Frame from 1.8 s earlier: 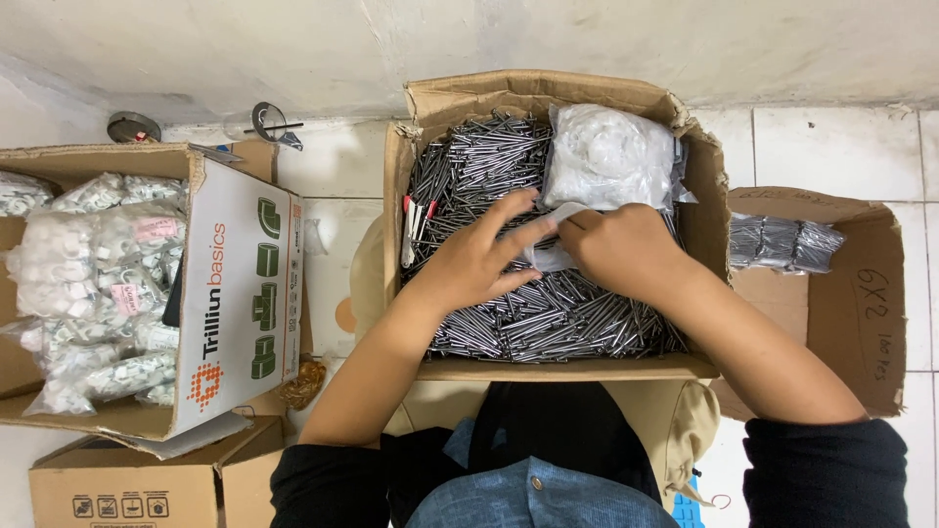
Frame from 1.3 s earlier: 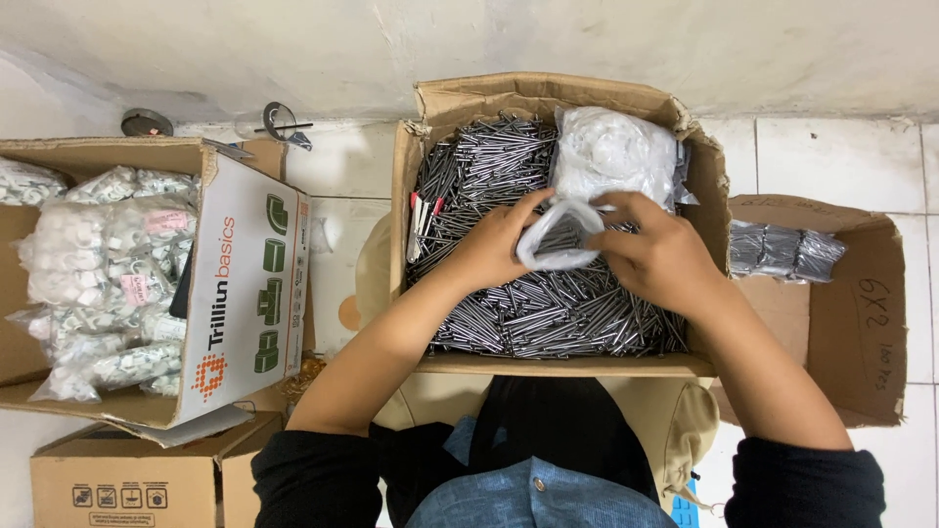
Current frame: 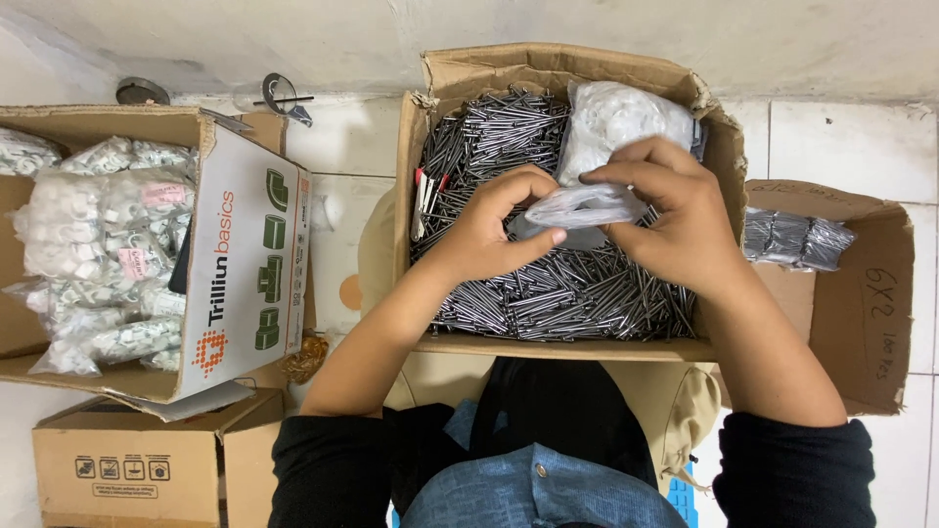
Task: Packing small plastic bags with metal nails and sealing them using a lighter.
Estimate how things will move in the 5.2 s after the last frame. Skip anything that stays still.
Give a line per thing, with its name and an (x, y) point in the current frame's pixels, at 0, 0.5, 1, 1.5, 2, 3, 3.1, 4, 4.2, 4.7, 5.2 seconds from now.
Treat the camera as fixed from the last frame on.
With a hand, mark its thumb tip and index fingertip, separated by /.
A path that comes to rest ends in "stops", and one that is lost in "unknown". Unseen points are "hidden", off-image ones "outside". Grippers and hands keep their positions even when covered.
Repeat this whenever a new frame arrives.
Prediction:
small clear plastic bag of nails: (578, 214) (587, 219) (582, 237) (589, 224) (585, 224) (592, 232) (602, 227) (654, 207) (648, 232) (643, 218) (631, 266)
left hand: (565, 231)/(561, 209) (552, 252)/(553, 219) (552, 253)/(552, 241) (576, 233)/(578, 209) (554, 203)/(562, 188) (538, 167)/(558, 163) (588, 188)/(612, 174) (627, 220)/(633, 242) (608, 159)/(581, 193) (593, 144)/(573, 196) (592, 190)/(553, 241)
right hand: (594, 209)/(589, 177) (620, 219)/(623, 193) (626, 239)/(613, 221) (599, 230)/(599, 214) (623, 207)/(629, 192) (643, 224)/(664, 210) (648, 214)/(661, 202) (655, 240)/(672, 216) (696, 243)/(718, 231) (751, 204)/(726, 202) (731, 252)/(727, 244)

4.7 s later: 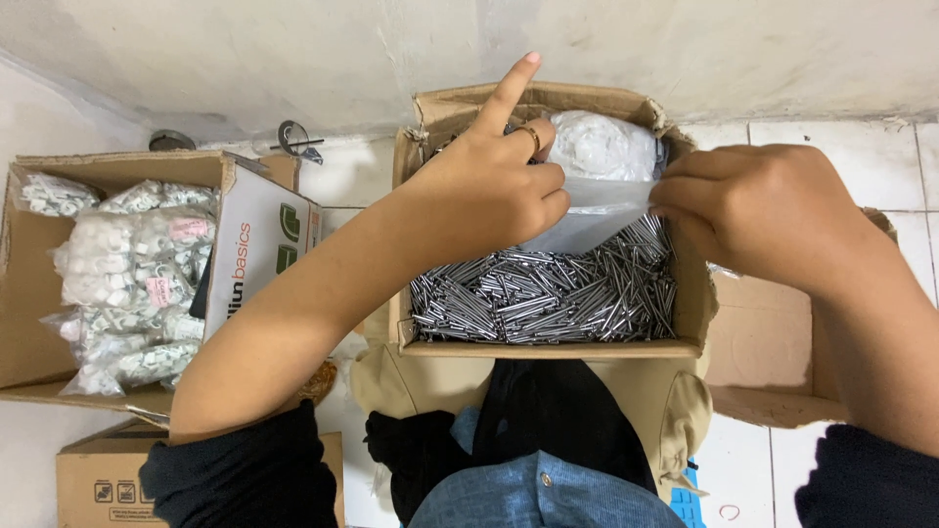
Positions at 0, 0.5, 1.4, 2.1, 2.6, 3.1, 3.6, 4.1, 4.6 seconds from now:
small clear plastic bag of nails: (587, 216) (562, 246) (526, 186) (536, 231) (540, 218) (534, 238) stops
left hand: (535, 155)/(524, 198) (516, 182)/(491, 224) (530, 229)/(457, 162) (526, 231)/(517, 241) (510, 196)/(512, 206) (485, 187)/(490, 204) (488, 208)/(503, 213) (504, 214)/(507, 200) (500, 209)/(485, 187)
right hand: (679, 200)/(659, 200) (647, 233)/(645, 227) (549, 231)/(572, 156) (549, 237)/(543, 230) (566, 199)/(573, 181) (579, 210)/(587, 217) (573, 222)/(581, 214) (579, 221)/(585, 179) (570, 218)/(575, 198)

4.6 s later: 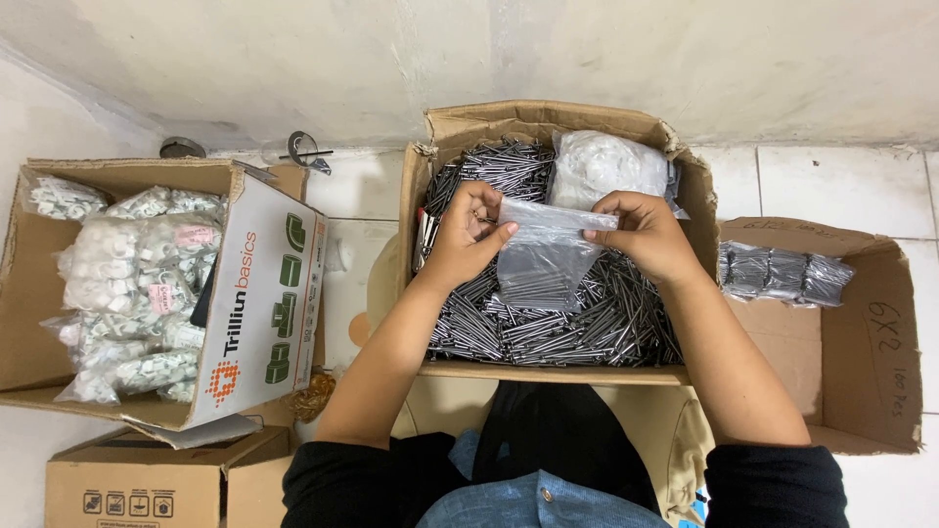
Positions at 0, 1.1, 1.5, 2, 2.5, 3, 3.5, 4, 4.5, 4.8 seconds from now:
left hand: (511, 224)/(496, 201) (497, 227)/(513, 232) (512, 229)/(510, 197) (508, 225)/(514, 221) (497, 223)/(512, 224) (511, 227)/(509, 207) (501, 229)/(511, 231) (505, 241)/(510, 232) (509, 228)/(518, 217) (503, 231)/(508, 218)
right hand: (581, 235)/(587, 215) (588, 257)/(574, 247) (584, 247)/(581, 215) (591, 238)/(591, 229) (594, 239)/(587, 243) (589, 237)/(584, 213) (584, 235)/(577, 237) (579, 259)/(576, 247) (579, 234)/(576, 229) (580, 233)/(576, 219)

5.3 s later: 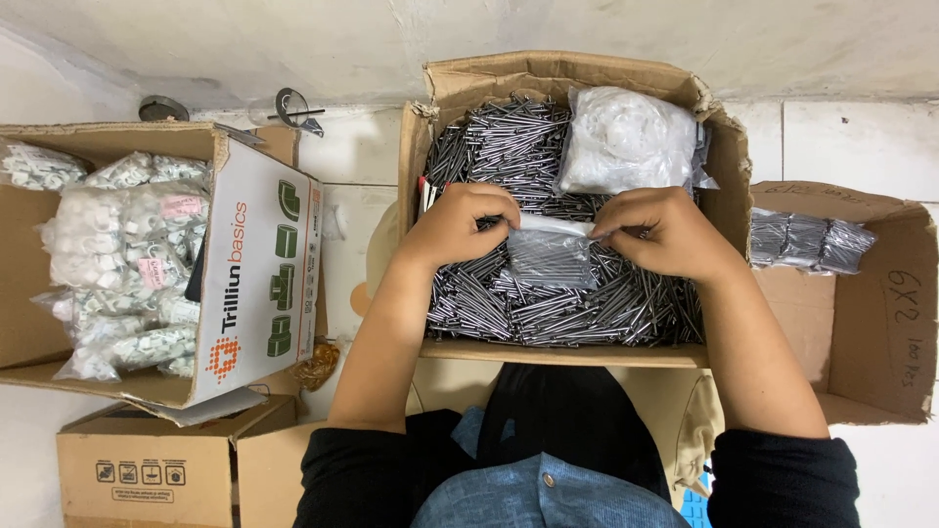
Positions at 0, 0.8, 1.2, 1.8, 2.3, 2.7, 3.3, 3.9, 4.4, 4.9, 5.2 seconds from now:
small clear plastic bag of nails: (550, 251) (554, 240) (560, 240) (564, 236) stops
left hand: (508, 223)/(516, 231) (519, 207)/(526, 202) (527, 207)/(536, 200) (539, 201)/(542, 188) (556, 232)/(548, 182) (549, 221)/(550, 200) (506, 217)/(525, 241) (534, 208)/(547, 205) (532, 213)/(537, 207) (531, 206)/(541, 199) (529, 214)/(540, 209)
right hand: (607, 233)/(589, 236) (600, 209)/(594, 206) (605, 202)/(600, 204) (589, 211)/(595, 218) (596, 208)/(599, 206) (599, 218)/(605, 204) (629, 230)/(611, 240) (592, 220)/(586, 192) (601, 231)/(593, 214) (602, 234)/(594, 212) (606, 220)/(610, 217)

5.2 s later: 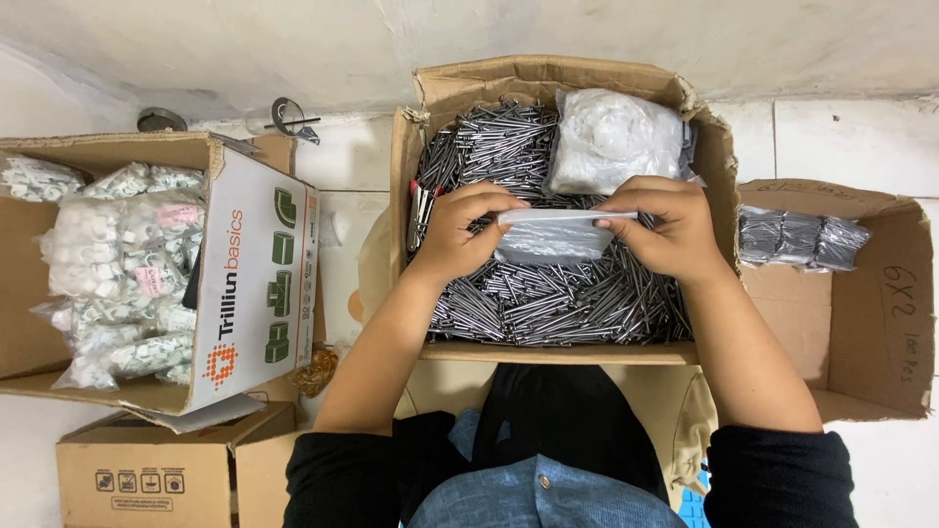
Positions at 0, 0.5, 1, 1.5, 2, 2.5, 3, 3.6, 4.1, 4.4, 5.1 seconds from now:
small clear plastic bag of nails: (555, 236) (552, 210) (555, 215) (553, 208) (553, 213) stops
left hand: (516, 214)/(526, 208) (517, 191)/(522, 180) (526, 209)/(523, 187) (521, 180)/(519, 170) (503, 189)/(516, 206) (503, 204)/(514, 208) (520, 202)/(511, 202) (512, 200)/(517, 199) (496, 198)/(516, 204) (504, 201)/(518, 199) (499, 189)/(506, 191)
right hand: (592, 217)/(596, 215) (582, 204)/(589, 179) (581, 212)/(587, 189) (582, 204)/(592, 167) (599, 202)/(605, 205) (607, 201)/(598, 203) (595, 200)/(596, 176) (606, 197)/(606, 193) (608, 202)/(595, 206) (596, 214)/(592, 194) (602, 197)/(600, 198)

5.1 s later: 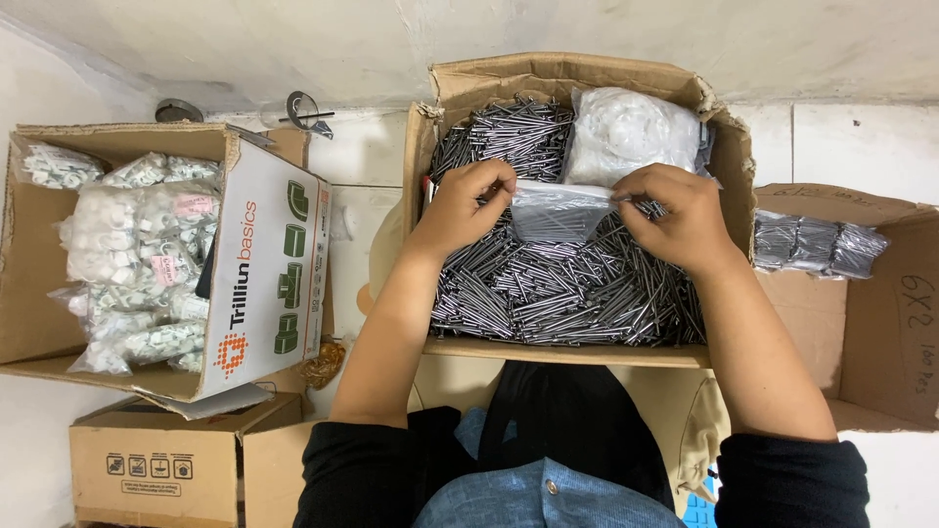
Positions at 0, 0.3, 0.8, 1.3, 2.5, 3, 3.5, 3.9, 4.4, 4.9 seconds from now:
left hand: (512, 187)/(518, 189) (514, 183)/(524, 171) (516, 189)/(522, 172) (513, 207)/(522, 172) (527, 211)/(532, 201) (528, 185)/(535, 178) (516, 197)/(522, 205) (521, 210)/(528, 205) (525, 186)/(528, 180) (547, 201)/(551, 166)

